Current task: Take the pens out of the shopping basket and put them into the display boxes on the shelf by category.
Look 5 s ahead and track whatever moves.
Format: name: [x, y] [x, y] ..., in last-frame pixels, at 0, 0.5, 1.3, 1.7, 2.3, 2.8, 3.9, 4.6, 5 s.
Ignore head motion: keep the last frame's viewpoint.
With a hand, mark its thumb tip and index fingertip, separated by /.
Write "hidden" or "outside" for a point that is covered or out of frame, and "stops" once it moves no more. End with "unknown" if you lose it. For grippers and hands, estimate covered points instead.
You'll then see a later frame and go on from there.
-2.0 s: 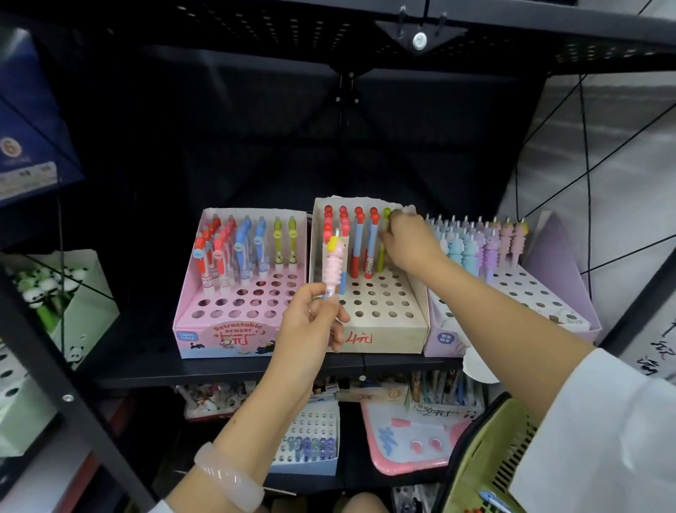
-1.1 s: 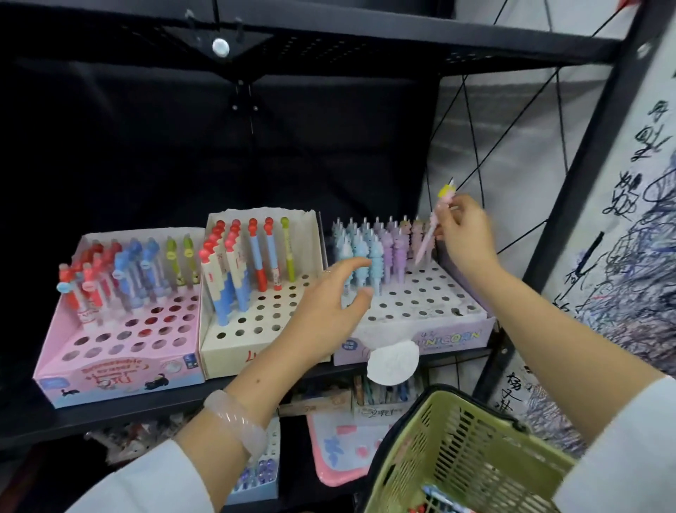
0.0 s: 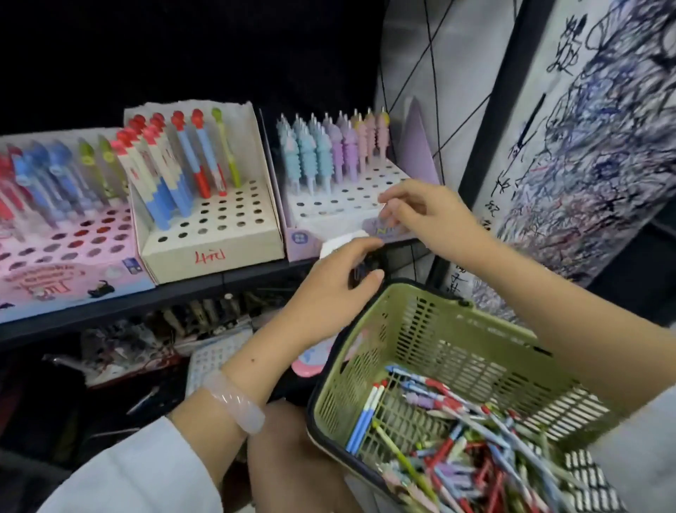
pink retractable eraser pen: hidden hidden hidden hidden [427, 391] [427, 356] [212, 157] outside outside
green retractable eraser pen: hidden hidden hidden hidden [441, 455] [412, 381] [163, 283] outside outside
blue retractable eraser pen: hidden [417, 384] [417, 390] [428, 367] [397, 371] [406, 383] [96, 288] outside outside
blue retractable eraser pen: hidden hidden hidden hidden hidden [392, 389] [142, 309] outside outside
purple unicorn pen: hidden [425, 405] [425, 412] [430, 386] [390, 385] [387, 389] [130, 313] outside outside
left hand: [381, 266]/[386, 236] [410, 385]/[413, 365] [407, 383]/[414, 364] [404, 380]/[414, 365] [395, 347]/[404, 358] [418, 354]/[424, 347] [158, 264]/[166, 252] outside outside
right hand: [390, 202]/[376, 201] [435, 408]/[435, 382] [437, 431]/[438, 396] [435, 407]/[438, 396] [405, 391]/[397, 398] [394, 303]/[383, 326] [219, 103]/[222, 106] outside outside

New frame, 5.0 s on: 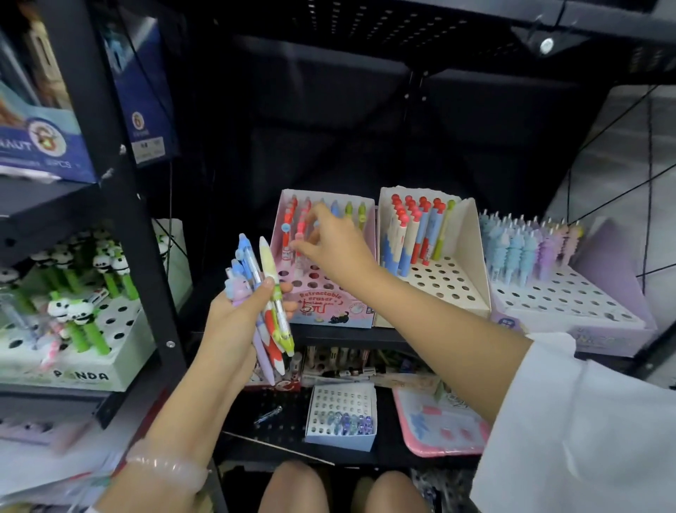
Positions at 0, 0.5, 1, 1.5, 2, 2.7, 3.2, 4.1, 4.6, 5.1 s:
green retractable eraser pen: [276, 296] [303, 280] [346, 245] [351, 219] [346, 228] stops
blue retractable eraser pen: [259, 293] [280, 291] [297, 290] [293, 280] [306, 285] [349, 212] [331, 235] stops
blue retractable eraser pen: [261, 317] [282, 317] [296, 319] [292, 304] [296, 309] [302, 309] [303, 313] [324, 231] [323, 229] [318, 238]
purple unicorn pen: [249, 323] [270, 320] [286, 321] [281, 310] [285, 312] [289, 315] [286, 319] [283, 316] [282, 319] [301, 303]
left hand: [269, 278]/[278, 280] [282, 272]/[292, 275] [312, 278]/[310, 282] [295, 260]/[302, 266] [306, 269]/[309, 267] [303, 260]/[310, 260] [306, 271]/[310, 272] [295, 264]/[303, 264] [275, 285]/[289, 282] [300, 280]/[314, 253]
right hand: [291, 236]/[306, 221] [315, 297]/[297, 284] [362, 222]/[356, 222] [356, 195]/[356, 190] [360, 211]/[362, 212] [349, 170]/[367, 171] [325, 209]/[337, 204] [338, 192]/[336, 192] [322, 194]/[327, 190] [318, 227]/[321, 234]

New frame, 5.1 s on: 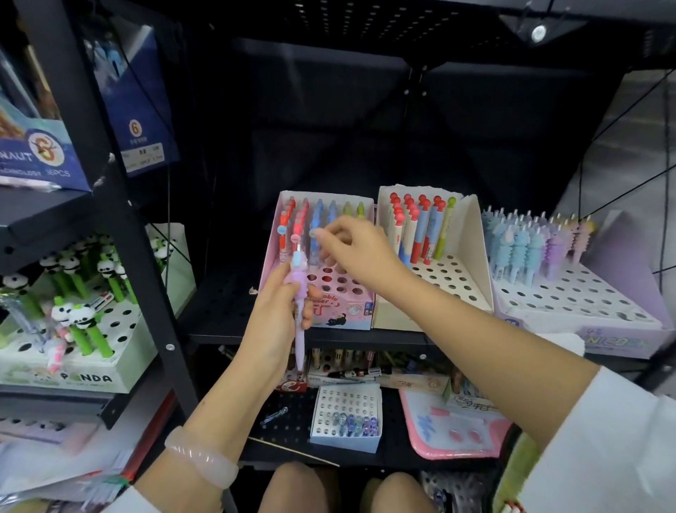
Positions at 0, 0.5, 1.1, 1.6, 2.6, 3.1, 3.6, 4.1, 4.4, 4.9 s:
purple unicorn pen: [299, 305] [508, 242] [552, 247] [545, 257] stops
green ball-top pen: hidden hidden hidden outside outside outside [671, 468] outside [632, 396] [465, 324]
pink unicorn pen: hidden hidden hidden hidden hidden hidden outside [581, 473] [524, 417] [430, 335]
pink unicorn pen: hidden hidden hidden hidden hidden hidden hidden [593, 430] [525, 371] [429, 295]
blue unicorn pen: hidden hidden hidden hidden hidden outside [614, 466] [567, 423] [503, 365] [403, 298]
blue unicorn pen: hidden hidden hidden hidden hidden hidden [627, 446] [583, 401] hidden hidden
white and blue pen with red top: hidden hidden hidden hidden hidden outside outside [557, 480] [503, 433] [406, 362]
left hand: [296, 283]/[309, 255] [467, 296]/[485, 279] [523, 294]/[544, 276] [575, 359]/[610, 349] [584, 502]/[595, 498] [569, 480]/[585, 474] outside/[624, 476] [599, 479]/[591, 440] [544, 417]/[529, 390] [443, 335]/[426, 302]
right hand: [313, 229]/[317, 235] [531, 207]/[520, 223] [562, 232]/[562, 239] [602, 300]/[581, 296] outside outside [655, 438]/[605, 426] [656, 401]/outside [623, 341]/[628, 314] [458, 277]/[457, 290]

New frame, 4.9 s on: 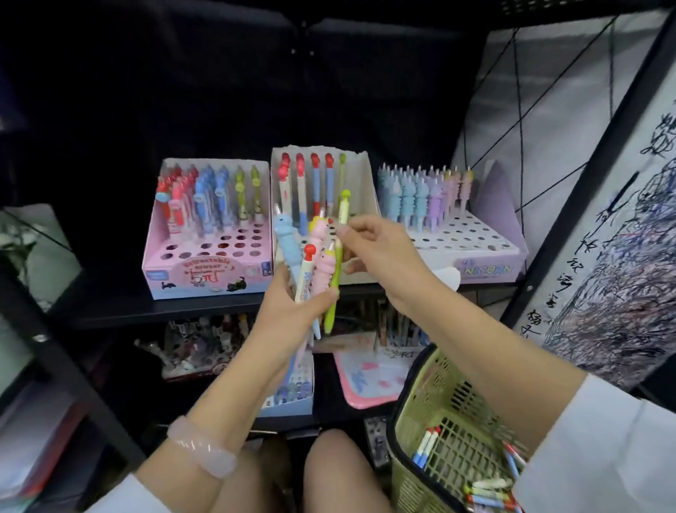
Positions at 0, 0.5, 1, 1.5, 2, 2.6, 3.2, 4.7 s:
green ball-top pen: [337, 262] [368, 162] [357, 169] [356, 180] stops
pink unicorn pen: [320, 283] [288, 251] [295, 242] [296, 240] [361, 219] [474, 184] [461, 201] [466, 190]
pink unicorn pen: [316, 245] [277, 218] [285, 203] [286, 203] [353, 196] [416, 202] [414, 202] [478, 192]
blue unicorn pen: [290, 252] [254, 221] [262, 208] [260, 208] [301, 204] [361, 196] [358, 199] [379, 198]
blue unicorn pen: hidden hidden [271, 214] [270, 214] [332, 209] [388, 203] [384, 207] [400, 214]
white and blue pen with red top: [299, 312] [272, 283] [276, 270] [276, 271] [332, 258] [381, 251] stops
left hand: [333, 282]/[314, 253] [294, 247]/[289, 233] [300, 236]/[297, 231] [304, 237]/[297, 228] [350, 216]/[347, 202] [399, 216]/[398, 220] [396, 221]/[398, 221] [401, 219]/[404, 223]
right hand: [339, 224]/[339, 236] [376, 148]/[380, 152] [359, 153]/[368, 157] [354, 175]/[363, 166] [367, 203]/[356, 213] [483, 160]/[483, 171] [465, 193]/[469, 192] [479, 186]/[478, 187]

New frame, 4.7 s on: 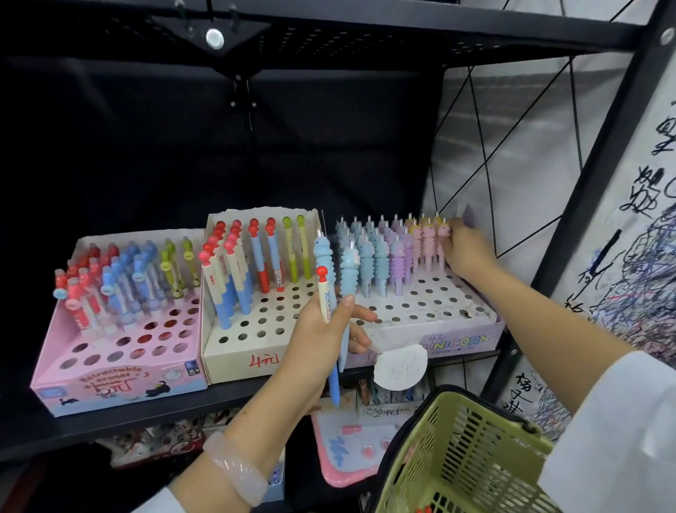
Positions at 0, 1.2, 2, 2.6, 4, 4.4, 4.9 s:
blue unicorn pen: [325, 264] [354, 273] stops
blue unicorn pen: [349, 286] [304, 287] [370, 254] [373, 273] stops
white and blue pen with red top: [328, 334] [295, 354] [310, 356] [303, 354] [236, 267] [242, 284] [236, 282]
left hand: [348, 294]/[355, 294] [306, 300]/[321, 291] [325, 309]/[332, 317] [304, 319]/[311, 325] [172, 329]/[163, 293] [168, 336]/[160, 296] [360, 429]/[366, 399]
right hand: [446, 234]/[446, 233] [345, 259]/[356, 252] [372, 228]/[369, 234] [364, 268]/[376, 269] [220, 240]/[230, 244] [229, 288]/[239, 293] [382, 405]/[378, 414]

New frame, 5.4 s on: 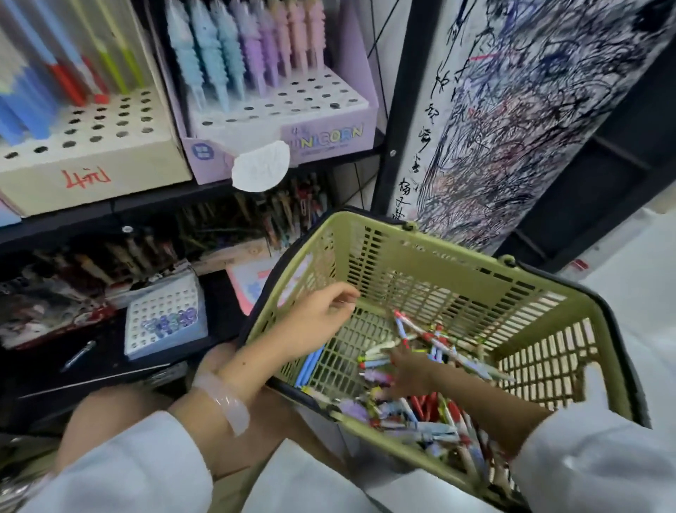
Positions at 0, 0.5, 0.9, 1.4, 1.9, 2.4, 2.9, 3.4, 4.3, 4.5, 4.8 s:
blue and red ball-top pen: hidden hidden hidden [381, 326] [372, 335] [344, 301] [320, 182] outside outside stops
purple unicorn pen: hidden hidden hidden [389, 302] [379, 270] [350, 259] [269, 207] outside outside outside outside
bunch of assorted pens: hidden [371, 398] [381, 406] [378, 317] [366, 296] [335, 284] [254, 235] outside outside outside [54, 141]
left hand: [355, 302]/[364, 293] [354, 313]/[365, 305] [350, 313]/[362, 306] [360, 308]/[356, 280] [384, 306]/[363, 259] [352, 287]/[360, 261] [276, 230]/[275, 235] [22, 166]/[26, 192] outside [14, 151]/[15, 164] [100, 144]/[94, 153]
right hand: [383, 390]/[386, 351] [381, 416]/[361, 370] [389, 418]/[371, 386] [368, 322]/[370, 307] [349, 267]/[354, 262] [365, 235]/[374, 196] [337, 141]/[328, 159] outside outside outside outside

